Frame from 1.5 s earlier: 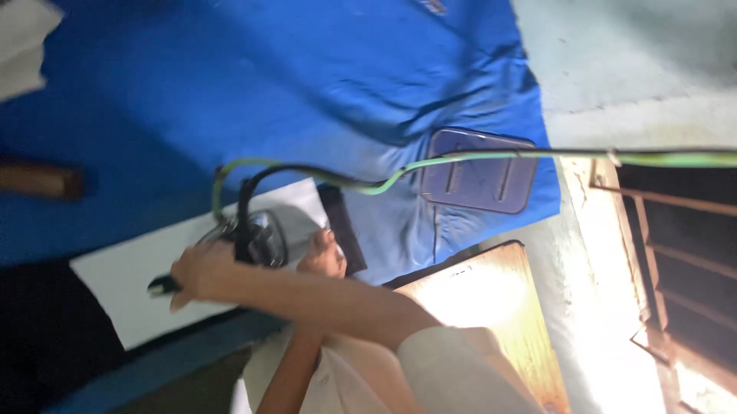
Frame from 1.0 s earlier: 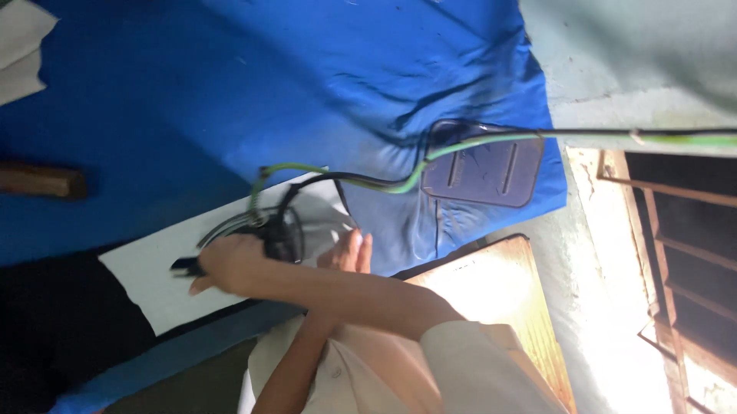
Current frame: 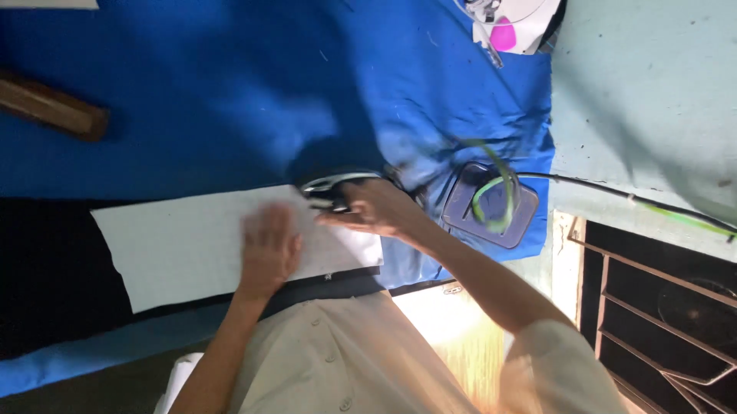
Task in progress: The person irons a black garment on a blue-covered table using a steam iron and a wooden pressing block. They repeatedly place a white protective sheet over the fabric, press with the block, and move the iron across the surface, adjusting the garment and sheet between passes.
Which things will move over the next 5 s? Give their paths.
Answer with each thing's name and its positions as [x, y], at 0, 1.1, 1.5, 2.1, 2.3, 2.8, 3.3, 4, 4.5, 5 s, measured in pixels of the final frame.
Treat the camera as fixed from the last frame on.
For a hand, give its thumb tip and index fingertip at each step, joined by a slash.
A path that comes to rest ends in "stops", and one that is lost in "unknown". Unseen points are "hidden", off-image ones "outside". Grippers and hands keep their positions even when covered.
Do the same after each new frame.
steam iron: [351, 195] [363, 200] [337, 208] [283, 211] [259, 217] [169, 215] [126, 227] [41, 211] [233, 211] [338, 189]
wooden pressing block: [48, 107] [48, 107] [48, 107] [48, 107] [48, 107] [48, 107] [48, 107] [48, 107] [48, 107] [80, 100]
left hand: [298, 237]/[291, 209] [295, 235]/[298, 208] [187, 228]/[179, 202] [134, 218]/[108, 203] [87, 207]/[27, 189] [111, 246]/[108, 220] [16, 205]/outside outside [13, 164]/[13, 92] [85, 125]/[62, 77]
right hand: [319, 220]/[349, 207] [338, 226]/[369, 217] [333, 241]/[353, 219] [274, 238]/[299, 217] [249, 251]/[276, 224] [149, 245]/[190, 225] [117, 272]/[148, 240] [33, 261]/[61, 228] [199, 248]/[259, 233] [311, 213]/[344, 208]

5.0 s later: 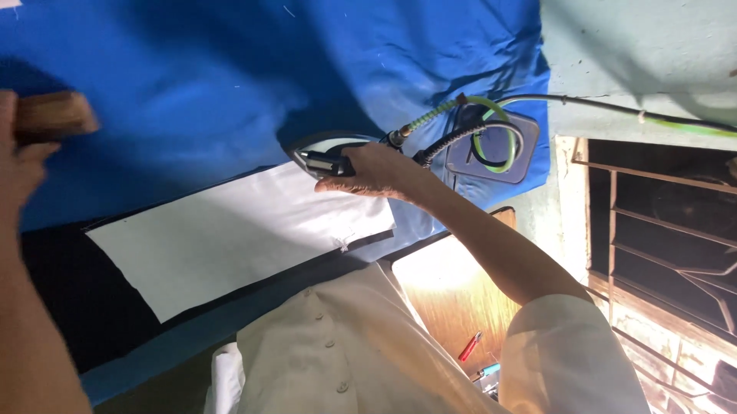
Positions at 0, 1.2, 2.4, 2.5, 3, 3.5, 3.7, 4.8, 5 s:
wooden pressing block: [40, 117] [217, 204] [217, 204] [217, 204] [210, 190] [196, 201] [194, 205] [178, 212] [166, 218]
left hand: [54, 144]/[12, 95] [348, 270]/[344, 271] [222, 275]/[213, 267] [225, 249]/[214, 234] [238, 196]/[209, 163] [225, 207]/[191, 180] [229, 208]/[191, 179] [214, 212]/[171, 190] [200, 219]/[158, 195]
right hand: [318, 190]/[349, 178] [328, 191]/[361, 179] [331, 193]/[365, 182] [331, 191]/[365, 181] [369, 206]/[346, 146] [368, 200]/[341, 142] [334, 190]/[355, 158] [341, 196]/[354, 159] [345, 198]/[347, 182]

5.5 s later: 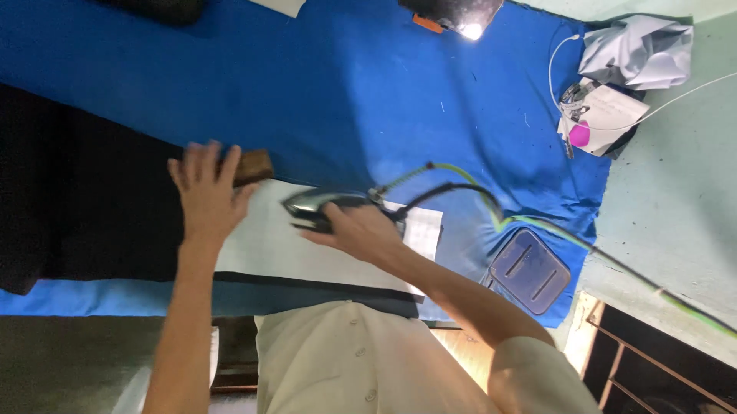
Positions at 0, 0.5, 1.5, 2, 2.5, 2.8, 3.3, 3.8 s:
steam iron: [332, 212] [337, 208] [490, 261] [530, 294] [521, 292] stops
wooden pressing block: [233, 170] [231, 166] [368, 221] [459, 232] [457, 204] stops
white pressing sheet: [322, 239] [322, 239] [322, 239] [322, 239] [322, 239] [327, 235] [336, 244] [337, 249]
left hand: [254, 188]/[236, 149] [257, 178]/[237, 142] [389, 239]/[398, 216] [461, 253]/[493, 235] [233, 248]/[217, 256] [256, 256]/[247, 266] [241, 268]/[231, 252] [299, 288]/[298, 272]
right hand: [303, 241]/[336, 224] [312, 228]/[339, 217] [500, 252]/[500, 272] [561, 276]/[551, 307] [466, 312]/[472, 299] [439, 296]/[435, 304] [440, 303]/[437, 309] [541, 299]/[576, 312]

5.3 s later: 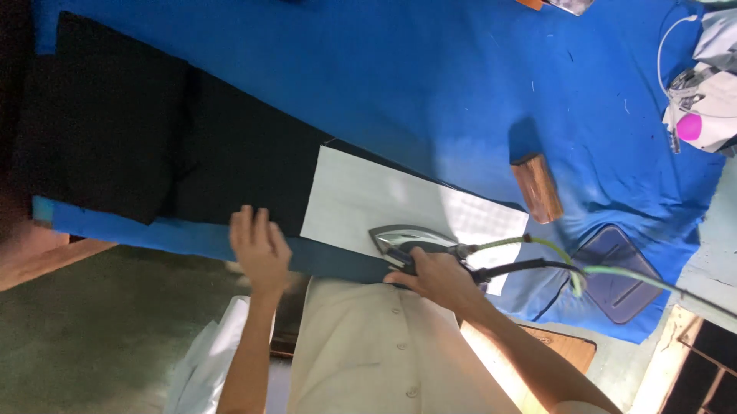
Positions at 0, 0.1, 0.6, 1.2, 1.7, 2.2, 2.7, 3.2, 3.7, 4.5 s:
steam iron: [418, 251] [400, 244] [360, 230] [493, 272] [440, 254] [373, 237] [386, 245] [386, 252] [382, 240] [374, 239]
wooden pressing block: [537, 189] [537, 189] [537, 189] [537, 189] [537, 189] [537, 189] [537, 189] [535, 178] [360, 103] [340, 101]
left hand: [274, 225]/[268, 210] [255, 215]/[248, 200] [332, 145]/[337, 126] [462, 213]/[475, 198] [361, 236]/[354, 207] [334, 164]/[335, 139] [516, 174]/[546, 157] [529, 192]/[574, 186] [386, 125]/[388, 80] [365, 112]/[362, 75]
right hand: [390, 281]/[418, 267] [367, 275]/[398, 259] [323, 252]/[356, 250] [483, 300]/[494, 285] [420, 285]/[444, 269] [341, 268]/[375, 253] [356, 267]/[374, 246] [356, 258]/[370, 260] [352, 267]/[372, 253] [344, 269]/[373, 256]

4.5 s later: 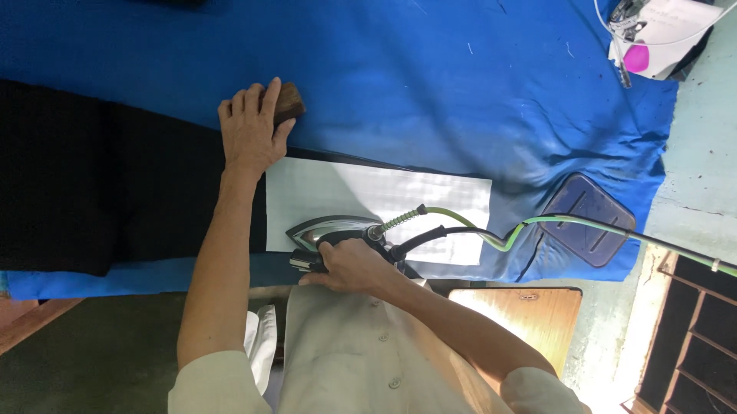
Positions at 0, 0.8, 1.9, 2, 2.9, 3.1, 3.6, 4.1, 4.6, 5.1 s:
steam iron: [337, 241] [351, 242] [319, 238] [337, 240] [487, 253] [495, 252] [507, 253] [556, 272] [495, 267] [446, 244]
wooden pressing block: [267, 109] [270, 109] [269, 105] [265, 108] [364, 238] [364, 239] [364, 239] [434, 248] [371, 133] [346, 115]
left hand: [294, 117]/[278, 80] [295, 117]/[280, 78] [291, 117]/[273, 77] [289, 121]/[275, 80] [391, 253]/[395, 225] [390, 252]/[395, 225] [392, 252]/[396, 224] [456, 268]/[464, 245] [381, 161]/[388, 127] [248, 159]/[250, 158]
right hand: [304, 283]/[334, 262] [320, 285]/[348, 264] [279, 274]/[314, 260] [301, 281]/[334, 271] [466, 286]/[482, 276] [477, 286]/[491, 277] [490, 286]/[502, 278] [529, 279]/[526, 273] [502, 282]/[502, 266] [460, 258]/[441, 253]

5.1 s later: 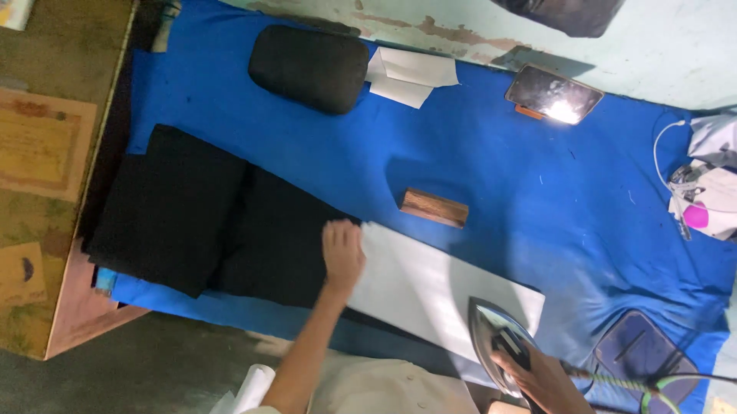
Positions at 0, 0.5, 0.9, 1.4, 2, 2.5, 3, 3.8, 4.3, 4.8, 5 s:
steam iron: [504, 347] [422, 265] [404, 255] [404, 255] [404, 255] [404, 255] [406, 255] [340, 226] [288, 191] [399, 247] [417, 256]
white pressing sheet: [438, 293] [362, 244] [356, 239] stops
black garment: [236, 228] [236, 228] [236, 228] [248, 239] [236, 238] [227, 231] stops
left hand: [353, 230]/[354, 230] [352, 244]/[361, 224] [279, 228]/[280, 215] [110, 235]/[70, 245] [93, 264]/[97, 266] [80, 259]/[76, 267] [314, 244]/[324, 222] [269, 173]/[253, 168] [240, 123]/[247, 119] [417, 206]/[431, 187] [408, 212]/[433, 191]
right hand: [519, 365]/[498, 355] [444, 280]/[399, 269] [375, 224]/[384, 213] [269, 191]/[281, 190] [268, 223]/[258, 203] [275, 225]/[275, 200] [348, 222]/[353, 200] [288, 234]/[315, 217] [233, 186]/[274, 192] [352, 242]/[373, 242] [382, 261]/[407, 252]

